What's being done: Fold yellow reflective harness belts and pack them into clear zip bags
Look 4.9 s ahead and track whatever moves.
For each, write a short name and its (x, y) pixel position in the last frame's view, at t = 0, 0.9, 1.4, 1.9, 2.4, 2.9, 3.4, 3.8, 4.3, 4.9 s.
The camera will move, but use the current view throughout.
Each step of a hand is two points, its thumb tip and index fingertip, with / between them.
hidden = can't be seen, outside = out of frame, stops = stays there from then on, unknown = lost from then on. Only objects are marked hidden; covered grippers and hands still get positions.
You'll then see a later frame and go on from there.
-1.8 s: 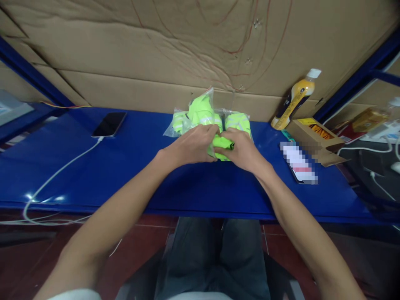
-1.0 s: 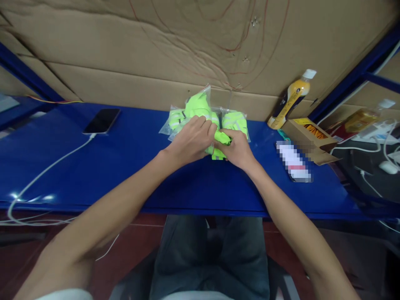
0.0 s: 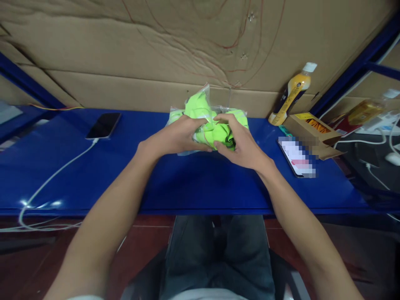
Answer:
yellow reflective harness belt: (216, 135) (217, 139) (216, 136) (217, 137) (219, 137) (222, 143) (215, 145) (205, 137) (202, 142) (202, 140)
clear zip bag: (200, 139) (207, 141) (208, 142) (211, 143) (215, 143) (221, 149) (213, 147) (202, 138) (200, 143) (200, 140)
left hand: (212, 150)/(211, 134) (212, 152)/(211, 135) (216, 150)/(211, 137) (227, 152)/(219, 136) (226, 153)/(220, 130) (235, 145)/(224, 141) (220, 108)/(216, 129) (180, 96)/(210, 118) (194, 96)/(208, 126) (181, 86)/(204, 121)
right hand: (214, 146)/(209, 126) (214, 143)/(209, 134) (215, 134)/(219, 128) (214, 134)/(225, 135) (215, 131)/(224, 129) (216, 135)/(224, 132) (216, 135)/(217, 137) (210, 147)/(200, 137) (207, 153)/(201, 142) (214, 142)/(214, 141)

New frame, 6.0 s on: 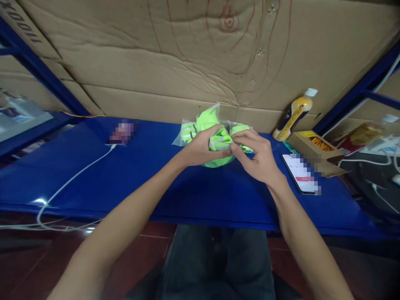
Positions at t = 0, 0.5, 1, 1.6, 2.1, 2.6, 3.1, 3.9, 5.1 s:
yellow reflective harness belt: (219, 148) (220, 146) (221, 144) (219, 139) (221, 154) (225, 159) (227, 153) (226, 153) (232, 128)
clear zip bag: (219, 148) (220, 147) (221, 146) (220, 139) (221, 150) (225, 154) (227, 149) (228, 148) (233, 127)
bagged yellow harness: (208, 119) (208, 119) (208, 119) (208, 119) (208, 119) (208, 119) (208, 119) (208, 119) (212, 127)
left hand: (233, 154)/(229, 139) (231, 151)/(231, 131) (234, 154)/(233, 129) (234, 148)/(227, 124) (233, 141)/(233, 136) (228, 128)/(228, 138) (223, 123)/(221, 131) (232, 135)/(226, 129) (219, 135)/(218, 126)
right hand: (232, 145)/(228, 149) (226, 147)/(226, 135) (217, 156)/(221, 153) (221, 149)/(225, 134) (233, 140)/(236, 128) (241, 133)/(244, 135) (246, 130)/(249, 135) (220, 148)/(222, 139) (226, 133)/(229, 120)

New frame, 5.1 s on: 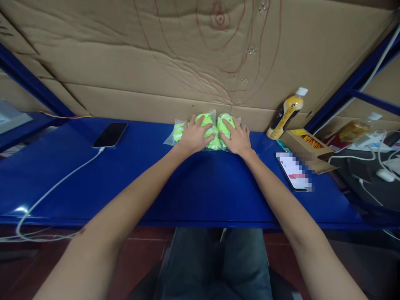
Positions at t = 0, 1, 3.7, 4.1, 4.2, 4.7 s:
yellow reflective harness belt: (226, 127) (209, 120) (218, 132) (218, 132) (218, 132) hidden
clear zip bag: (226, 127) (210, 120) (216, 134) stops
bagged yellow harness with black buckle: (177, 133) (148, 132) (152, 132) stops
bagged yellow harness: (205, 127) (170, 127) (175, 129) stops
bagged yellow harness: (222, 142) (199, 136) (200, 129) stops
empty clear zip bag: hidden hidden hidden (310, 61) (297, 64) (244, 88)
left hand: (213, 135)/(211, 126) (195, 132)/(197, 119) (258, 157)/(266, 142) (250, 134)/(259, 130) (249, 117)/(253, 119) (239, 129)/(226, 129)
right hand: (219, 133)/(222, 119) (204, 127)/(218, 110) unknown

